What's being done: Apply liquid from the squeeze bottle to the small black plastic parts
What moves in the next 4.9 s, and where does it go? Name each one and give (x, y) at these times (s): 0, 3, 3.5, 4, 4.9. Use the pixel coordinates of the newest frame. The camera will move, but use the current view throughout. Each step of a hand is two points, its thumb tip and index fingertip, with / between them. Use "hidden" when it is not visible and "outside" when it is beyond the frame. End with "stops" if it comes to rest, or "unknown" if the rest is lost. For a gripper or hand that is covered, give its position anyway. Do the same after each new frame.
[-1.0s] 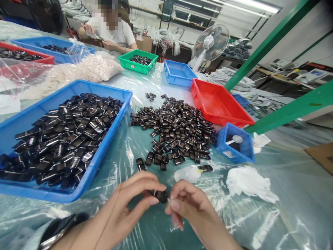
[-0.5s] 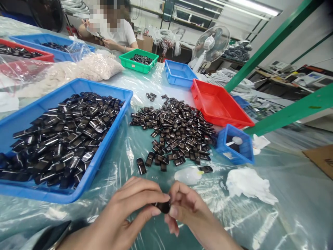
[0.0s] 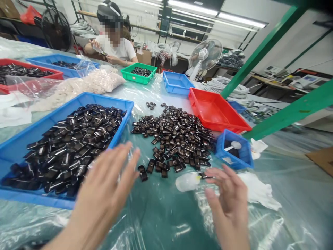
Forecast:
translucent squeeze bottle: (188, 182) hidden hidden hidden (190, 208)
small black plastic part: (143, 173) (151, 196) (151, 196) (150, 196) (151, 203)
left hand: (140, 176)/(144, 157) (149, 200)/(158, 191) (152, 198)/(158, 189) (156, 199)/(159, 190) (156, 208)/(159, 198)

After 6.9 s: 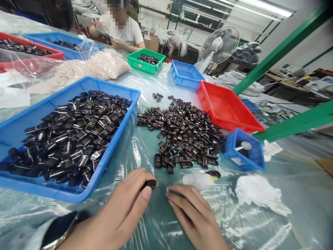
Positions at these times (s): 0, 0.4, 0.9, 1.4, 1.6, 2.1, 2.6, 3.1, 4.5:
translucent squeeze bottle: (198, 181) (198, 181) (198, 181) (198, 181) (198, 181) (191, 179) (190, 187) (191, 189) (202, 204)
small black plastic part: (150, 184) (153, 189) (160, 203) (165, 225) (120, 157) hidden hidden hidden hidden
small black plastic part: (158, 160) (158, 160) (158, 160) (158, 160) (158, 160) (155, 168) (152, 177) (147, 193) (155, 184)
left hand: (149, 184)/(159, 190) (153, 193)/(163, 188) (157, 210)/(165, 195) (161, 236)/(169, 211) (128, 169)/(132, 146) (163, 167)/(163, 153) (164, 172)/(163, 178) (170, 193)/(161, 192) (161, 189)/(165, 183)
right hand: (176, 203)/(167, 201) (170, 188)/(162, 192) (175, 203)/(170, 206) (174, 225)/(169, 213) (195, 246)/(210, 210) (186, 181)/(184, 170) (184, 189)/(179, 172) (186, 189)/(179, 177) (195, 211)/(190, 187)

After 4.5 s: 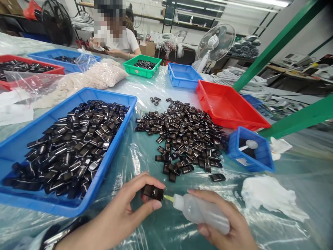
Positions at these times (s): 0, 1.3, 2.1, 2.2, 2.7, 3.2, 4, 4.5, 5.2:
translucent squeeze bottle: (203, 212) (203, 211) (205, 210) (205, 210) (207, 210) (207, 209) (200, 186) (203, 184) (203, 184)
small black plastic part: (153, 192) (154, 199) (155, 193) (156, 193) (158, 196) (158, 196) (148, 180) (148, 181) (153, 193)
left hand: (160, 198)/(164, 191) (159, 205)/(167, 194) (154, 194)/(165, 191) (155, 195)/(166, 191) (154, 200)/(168, 188) (154, 200)/(168, 189) (149, 184)/(154, 173) (149, 186)/(156, 175) (153, 199)/(163, 185)
right hand: (196, 221)/(191, 194) (202, 215)/(190, 197) (200, 217)/(193, 193) (199, 217)/(193, 193) (203, 225)/(193, 193) (202, 219)/(195, 193) (194, 187)/(193, 173) (171, 212)/(163, 203) (175, 195)/(173, 194)

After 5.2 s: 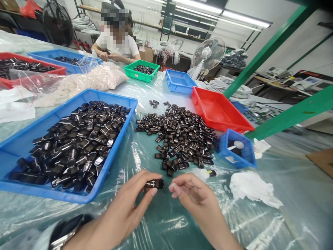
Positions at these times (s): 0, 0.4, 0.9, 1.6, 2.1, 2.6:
small black plastic part: (155, 183) (157, 189) (158, 191) (162, 198) (172, 220) hidden
left hand: (154, 188)/(164, 177) (155, 193)/(168, 183) (157, 194)/(168, 186) (160, 200)/(175, 194) (164, 221)/(187, 212) (120, 168)/(145, 149)
right hand: (174, 186)/(172, 185) (173, 188)/(171, 190) (172, 188)/(170, 186) (171, 207)/(175, 204) (174, 227)/(172, 206) (260, 196)/(270, 189)

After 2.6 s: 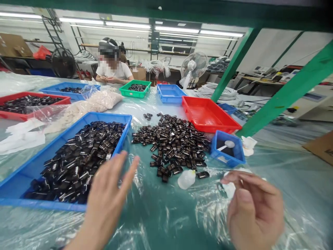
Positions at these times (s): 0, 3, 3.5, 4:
small black plastic part: hidden (149, 199) (147, 201) (149, 205)
left hand: (116, 176)/(135, 157) (151, 204)/(157, 197) (153, 205)/(156, 198) (155, 211)/(159, 201)

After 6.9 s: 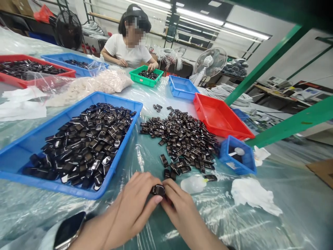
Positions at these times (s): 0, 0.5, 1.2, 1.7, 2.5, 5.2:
translucent squeeze bottle: (194, 184) (194, 184) (194, 184) (194, 184) (194, 184) (204, 208)
small black plastic part: (158, 190) (159, 193) (161, 200) (160, 198) hidden hidden
small black plastic part: (167, 174) (167, 174) (167, 174) (167, 174) (167, 174) (160, 188)
left hand: (157, 194)/(163, 194) (158, 198)/(164, 197) (161, 205)/(166, 202) (161, 204)/(165, 201) (142, 172)/(161, 155) (161, 191)/(170, 183)
right hand: (163, 191)/(155, 196) (165, 196)/(165, 203) (171, 199)/(171, 202) (169, 197)/(169, 199) (207, 191)/(224, 172) (199, 209)/(196, 195)

